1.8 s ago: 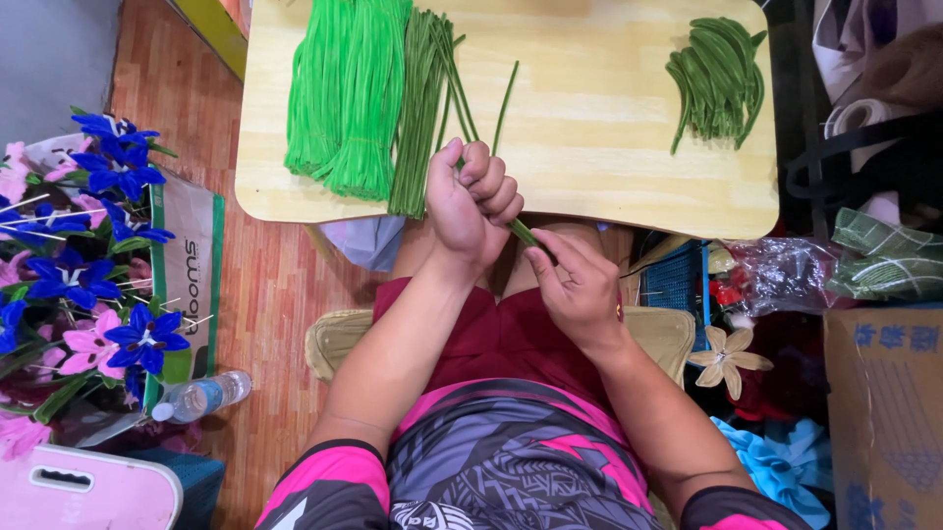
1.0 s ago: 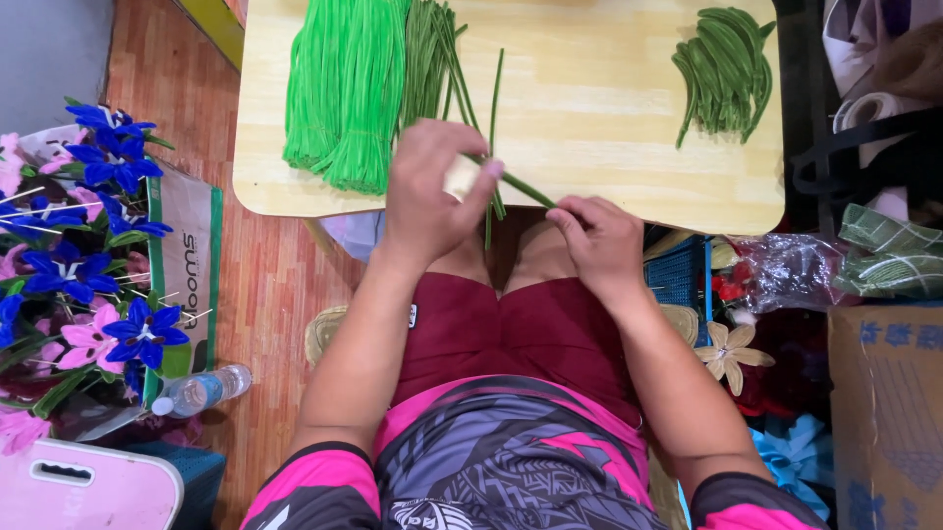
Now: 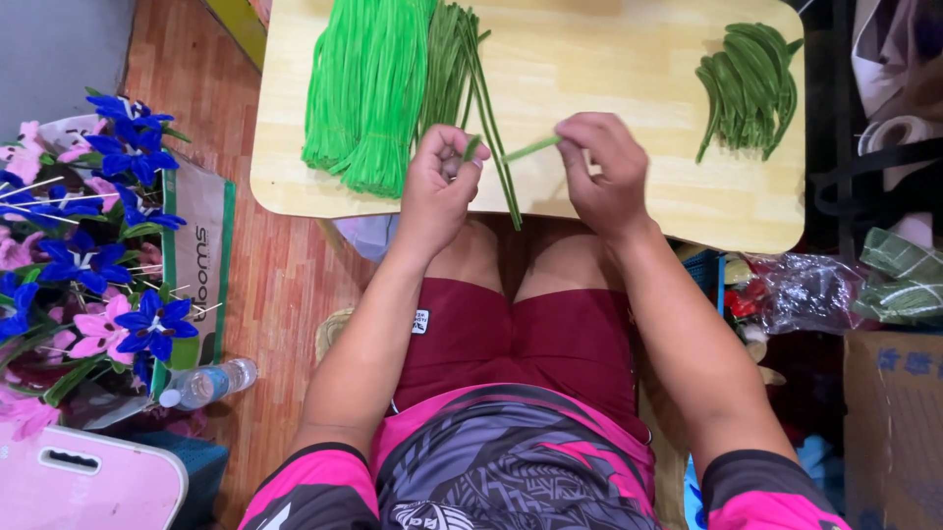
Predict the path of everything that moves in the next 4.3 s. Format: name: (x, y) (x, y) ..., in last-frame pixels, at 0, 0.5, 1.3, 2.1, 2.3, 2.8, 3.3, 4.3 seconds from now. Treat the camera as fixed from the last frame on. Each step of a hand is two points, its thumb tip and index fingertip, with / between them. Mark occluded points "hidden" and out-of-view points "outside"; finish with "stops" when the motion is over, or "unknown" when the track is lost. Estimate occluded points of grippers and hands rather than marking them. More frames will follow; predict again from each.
dark green pipe cleaner: (469, 150) (510, 152) hidden hidden hidden hidden hidden hidden
dark green pipe cleaner: (536, 146) (550, 217) (563, 227) (604, 246) (606, 257) (639, 258) (685, 251) (660, 259)
left hand: (480, 160)/(469, 152) (517, 162)/(501, 155) (541, 218)/(561, 199) (607, 258)/(594, 270) (612, 260)/(605, 272) (616, 267)/(604, 281) (609, 267)/(622, 261) (589, 276)/(586, 268)
right hand: (554, 135)/(551, 131) (572, 246)/(569, 241) (558, 231)/(585, 201) (620, 213)/(615, 189) (614, 220)/(612, 193) (703, 206)/(689, 187) (808, 210)/(782, 185) (828, 201)/(790, 195)

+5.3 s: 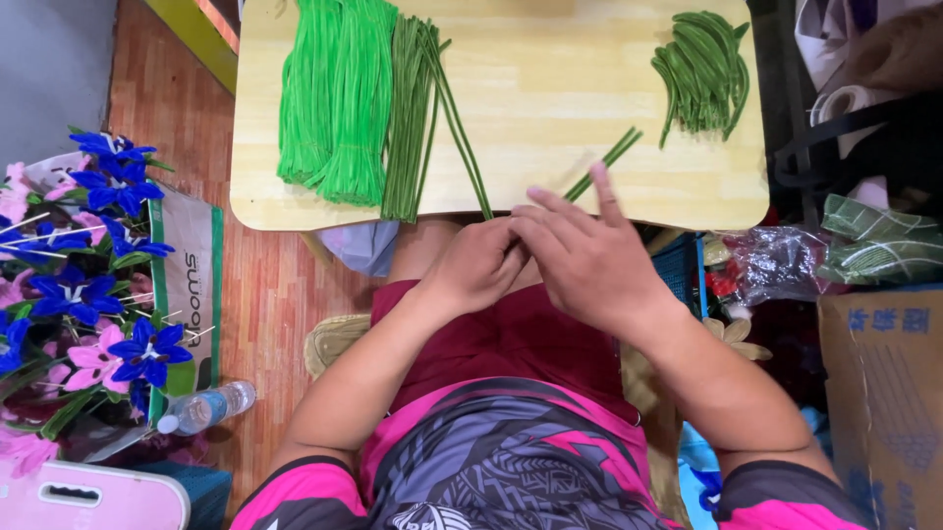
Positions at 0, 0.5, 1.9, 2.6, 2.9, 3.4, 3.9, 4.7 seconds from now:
dark green pipe cleaner: hidden hidden (482, 312) (478, 293) (481, 300) (471, 265) (526, 291) (541, 248)
dark green pipe cleaner: (586, 180) (657, 230) hidden (667, 251) (662, 253) (655, 257) hidden hidden
left hand: (522, 236)/(525, 245) (533, 256)/(527, 274) (534, 268)/(542, 268) (530, 244)/(532, 241) (520, 251)/(531, 238) (532, 249)/(529, 247) (525, 264)/(534, 237) (531, 277)/(543, 273)
right hand: (529, 239)/(509, 219) (555, 259)/(552, 257) (559, 265)/(542, 272) (547, 242)/(536, 240) (544, 250)/(535, 248) (538, 250)/(539, 249) (547, 250)/(543, 252) (549, 275)/(542, 278)

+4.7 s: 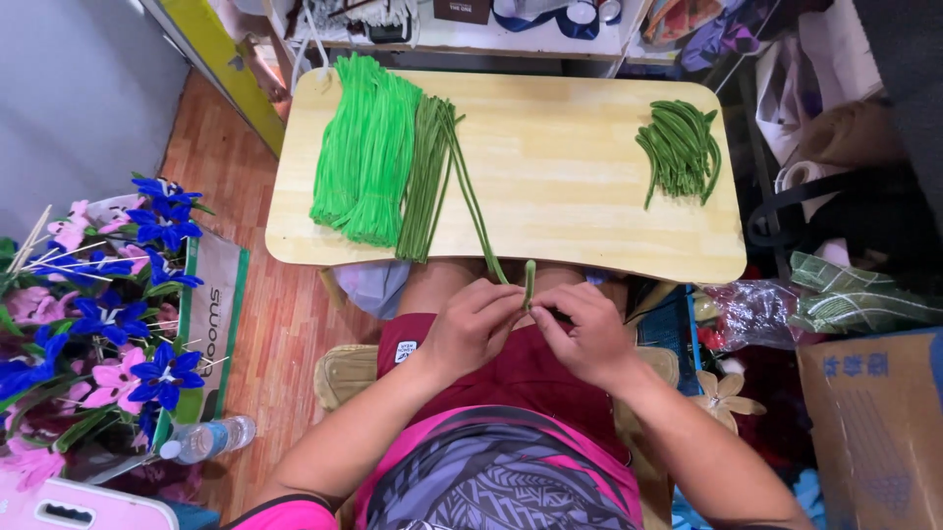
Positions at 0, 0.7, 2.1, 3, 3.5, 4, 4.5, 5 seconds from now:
dark green pipe cleaner: (529, 283) (556, 317) (546, 347) (540, 327) (541, 338) (527, 322) (520, 306) (538, 249)
dark green pipe cleaner: hidden hidden (557, 347) (547, 327) (548, 338) (533, 316) (524, 301) (544, 246)
left hand: (520, 308)/(529, 304) (534, 297)/(535, 297) (523, 310)/(527, 292) (521, 289)/(520, 267) (518, 312)/(520, 297) (492, 289)/(495, 290) (471, 271)/(473, 275) (523, 324)/(507, 272)
right hand: (536, 307)/(530, 309) (561, 298)/(552, 297) (551, 323)/(543, 321) (532, 316)/(528, 305) (537, 332)/(526, 320) (554, 331)/(545, 328) (557, 329)/(549, 324) (582, 294)/(575, 307)

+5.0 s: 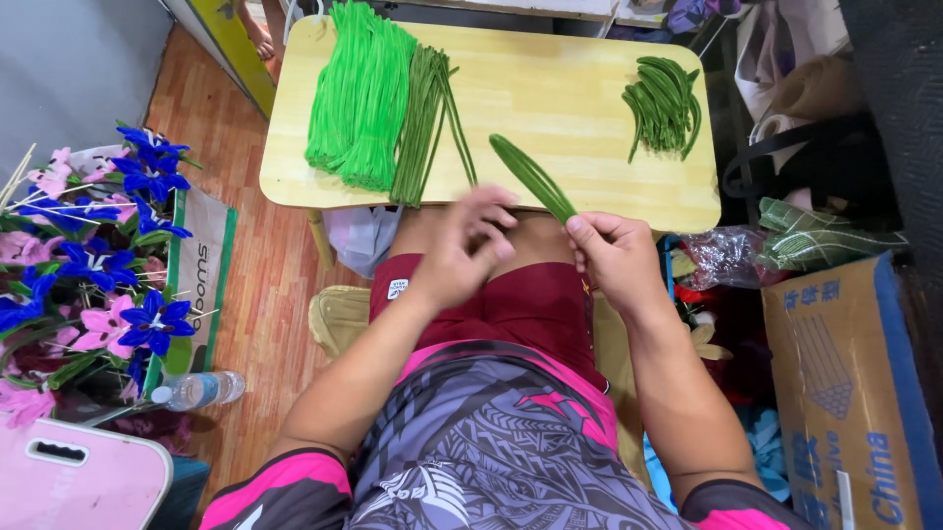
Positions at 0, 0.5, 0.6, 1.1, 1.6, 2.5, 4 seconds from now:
dark green pipe cleaner: (530, 178) (502, 212) (505, 222) (502, 214) (498, 219) (502, 220) (537, 244)
dark green pipe cleaner: (536, 175) (506, 209) (510, 218) (506, 211) (503, 215) (506, 218) (541, 244)
left hand: (515, 242)/(502, 192) (514, 230)/(512, 188) (487, 209)/(494, 192) (492, 223)/(498, 193) (529, 261)/(541, 216) (477, 208)/(481, 183) (529, 247)/(506, 248)
right hand: (571, 221)/(564, 234) (546, 242)/(536, 245) (546, 244)/(536, 246) (548, 241)/(537, 241) (539, 250)/(569, 201) (537, 242)/(539, 237) (559, 245)/(557, 246)

